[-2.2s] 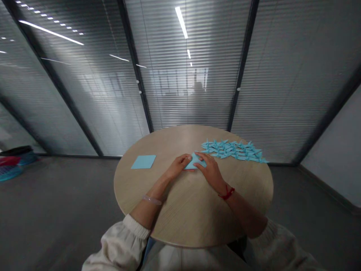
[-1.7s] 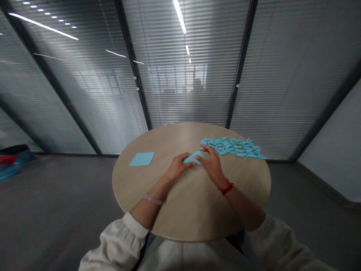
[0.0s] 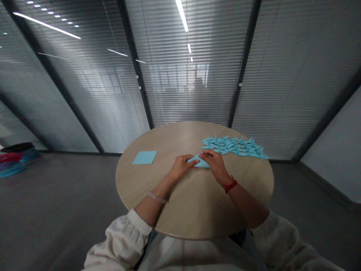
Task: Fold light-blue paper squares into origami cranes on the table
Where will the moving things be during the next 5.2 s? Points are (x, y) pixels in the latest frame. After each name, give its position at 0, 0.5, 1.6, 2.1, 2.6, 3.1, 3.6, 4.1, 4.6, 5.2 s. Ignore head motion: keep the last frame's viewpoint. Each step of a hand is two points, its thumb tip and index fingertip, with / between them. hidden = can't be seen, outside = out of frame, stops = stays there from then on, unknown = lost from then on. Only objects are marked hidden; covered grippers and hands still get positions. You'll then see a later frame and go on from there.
light-blue origami paper sheet: (199, 162) (199, 163) (199, 161) (193, 163) (191, 165) (193, 159) (195, 156) (198, 150) (198, 149) (192, 157)
left hand: (199, 161)/(196, 165) (199, 162)/(197, 165) (193, 153)/(189, 156) (188, 149)/(185, 156) (185, 147)/(183, 157) (194, 155)/(191, 162) (197, 157)/(197, 166) (198, 160)/(198, 166) (198, 160)/(197, 169) (191, 153)/(191, 158)
right hand: (199, 154)/(200, 155) (199, 155)/(199, 155) (201, 154)/(201, 154) (198, 159)/(197, 156) (196, 162)/(196, 161) (199, 156)/(199, 156) (201, 153)/(201, 153) (204, 151)/(204, 150) (205, 149)/(206, 150) (201, 157)/(197, 150)

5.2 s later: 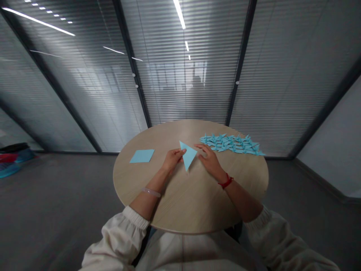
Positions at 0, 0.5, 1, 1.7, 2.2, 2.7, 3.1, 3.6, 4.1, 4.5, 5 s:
light-blue origami paper sheet: (188, 154) (189, 152) (191, 155) (193, 155) (198, 162) (199, 159) (199, 157) (198, 156) (192, 153) (192, 152) (192, 158)
left hand: (188, 150)/(188, 156) (191, 155)/(193, 155) (194, 159)/(197, 158) (196, 159)/(198, 160) (198, 164)/(198, 166) (197, 161)/(195, 155) (197, 162)/(193, 159) (196, 157)/(190, 157) (189, 152)/(182, 144) (188, 152)/(183, 145) (191, 155)/(190, 148)
right hand: (198, 155)/(193, 148) (193, 156)/(193, 157) (195, 153)/(196, 157) (195, 154)/(197, 154) (194, 155)/(193, 155) (197, 151)/(197, 151) (199, 148)/(199, 148) (200, 147)/(200, 148) (199, 149)/(199, 149) (197, 152)/(197, 146) (194, 154)/(192, 155)

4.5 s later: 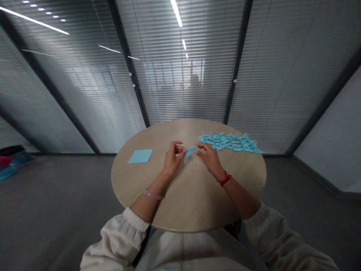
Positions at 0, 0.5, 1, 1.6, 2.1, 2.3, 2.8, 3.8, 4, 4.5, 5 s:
light-blue origami paper sheet: (191, 151) (191, 157) (189, 158) (190, 159) (191, 159) (191, 159) (191, 159) (191, 160) (189, 161) stops
left hand: (186, 151)/(182, 144) (190, 155)/(189, 147) (189, 153)/(189, 155) (189, 153)/(188, 157) stops
right hand: (196, 151)/(196, 145) (192, 153)/(191, 155) (192, 153)/(191, 155) (192, 154)/(192, 156) (193, 155)/(193, 156) (193, 155)/(193, 155) (193, 155)/(192, 156) stops

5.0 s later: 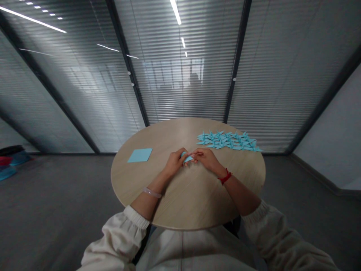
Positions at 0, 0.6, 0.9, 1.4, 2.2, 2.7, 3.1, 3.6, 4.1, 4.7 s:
light-blue origami paper sheet: (188, 158) (187, 154) (189, 152) (191, 147) (189, 152) (188, 156) (185, 156) (190, 152) (190, 152) (188, 155)
left hand: (190, 154)/(188, 158) (187, 150)/(186, 155) (189, 151)/(187, 157) (186, 149)/(186, 154) (186, 149)/(186, 153) (186, 150)/(185, 156) (184, 149)/(183, 155) (192, 157)/(192, 147) (187, 149)/(189, 144) (186, 148)/(188, 147)
right hand: (191, 156)/(191, 157) (192, 153)/(191, 154) (193, 150)/(194, 154) (197, 146)/(197, 149) (194, 150)/(195, 153) (192, 153)/(193, 156) (191, 156)/(192, 159) (195, 150)/(196, 155) (198, 148)/(198, 152) (190, 159)/(187, 156)

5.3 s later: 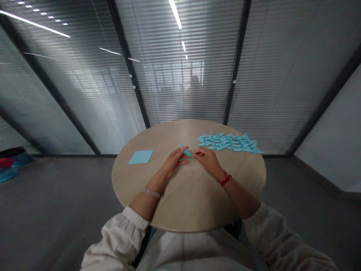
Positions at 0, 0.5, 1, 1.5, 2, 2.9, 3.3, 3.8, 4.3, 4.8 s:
left hand: (184, 148)/(189, 149) (185, 149)/(189, 151) (190, 155)/(190, 152) (189, 154)/(187, 154) (189, 155)/(188, 153) (192, 159)/(191, 156) (192, 158)/(190, 157) (191, 157)/(188, 154) (191, 155)/(187, 154) (190, 154)/(186, 152)
right hand: (193, 155)/(192, 156) (196, 151)/(198, 151) (197, 151)/(199, 152) (196, 152)/(197, 150) (199, 158)/(190, 155) (195, 153)/(197, 153) (192, 156)/(197, 146) (194, 156)/(197, 149) (193, 156)/(193, 152) (198, 150)/(200, 151)

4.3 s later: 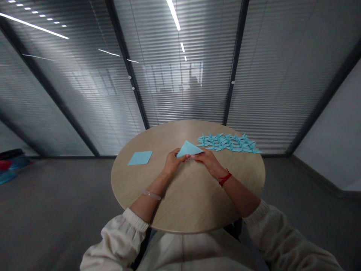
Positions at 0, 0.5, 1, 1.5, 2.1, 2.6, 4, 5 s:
light-blue origami paper sheet: (188, 149) (186, 148) (190, 146) (199, 142) (193, 160) (190, 157) (190, 161) (182, 152)
left hand: (191, 156)/(187, 154) (190, 154)/(186, 153) (188, 153)/(185, 152) (182, 149)/(182, 149) (192, 160)/(194, 152) (186, 156)/(188, 152) (189, 156)/(187, 148) (170, 143)/(173, 142)
right hand: (193, 157)/(193, 152) (198, 150)/(199, 152) (204, 146)/(204, 148) (211, 145)/(212, 145) (201, 147)/(200, 150) (190, 159)/(195, 143) (190, 158)/(191, 157) (201, 146)/(198, 148)

